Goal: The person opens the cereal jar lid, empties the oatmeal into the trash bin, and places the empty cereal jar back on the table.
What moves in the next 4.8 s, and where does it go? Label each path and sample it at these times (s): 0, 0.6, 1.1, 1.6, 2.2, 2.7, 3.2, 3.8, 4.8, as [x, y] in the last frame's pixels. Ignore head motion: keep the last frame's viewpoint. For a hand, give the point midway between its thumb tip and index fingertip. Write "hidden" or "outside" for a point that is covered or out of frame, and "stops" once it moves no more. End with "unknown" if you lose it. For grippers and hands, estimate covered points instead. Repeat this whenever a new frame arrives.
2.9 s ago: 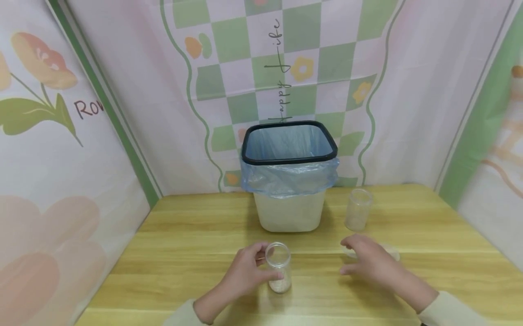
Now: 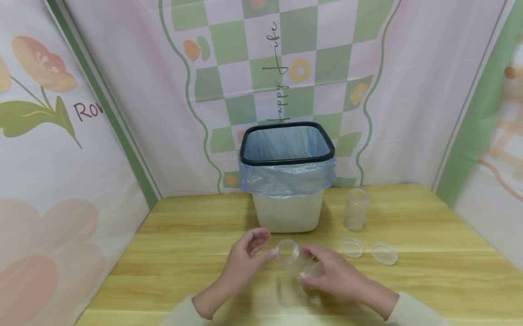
clear plastic cereal jar: [299, 262] [311, 256] [318, 250] [328, 238] [340, 203] [349, 156] [339, 127] [316, 115] [308, 126]
left hand: [283, 241] [265, 188] [270, 163] stops
right hand: [309, 268] [321, 261] [326, 258] [336, 244] [350, 212] [360, 167] [351, 132] [335, 117] [327, 117]

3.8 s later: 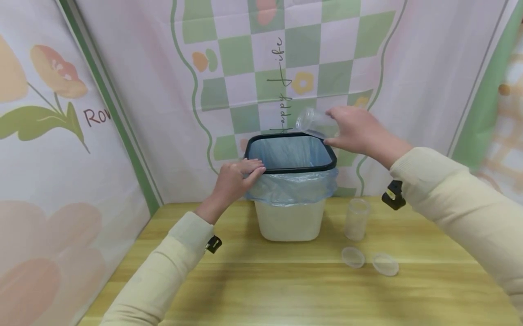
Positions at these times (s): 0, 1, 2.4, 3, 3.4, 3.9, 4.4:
clear plastic cereal jar: [319, 125] [311, 135] [309, 141] [305, 137] [299, 138] [299, 126] [298, 122]
right hand: [337, 128] [330, 128] [319, 131] [308, 135] [303, 139] [301, 131] [303, 127]

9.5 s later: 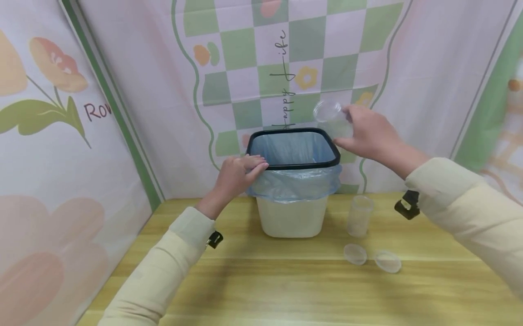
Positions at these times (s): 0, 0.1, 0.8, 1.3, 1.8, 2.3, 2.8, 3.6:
clear plastic cereal jar: [335, 122] [339, 123] [382, 143] [400, 171] [399, 201] [392, 217] [388, 223] hidden
right hand: [350, 128] [354, 130] [391, 150] [406, 175] [406, 202] [400, 220] [396, 226] unknown

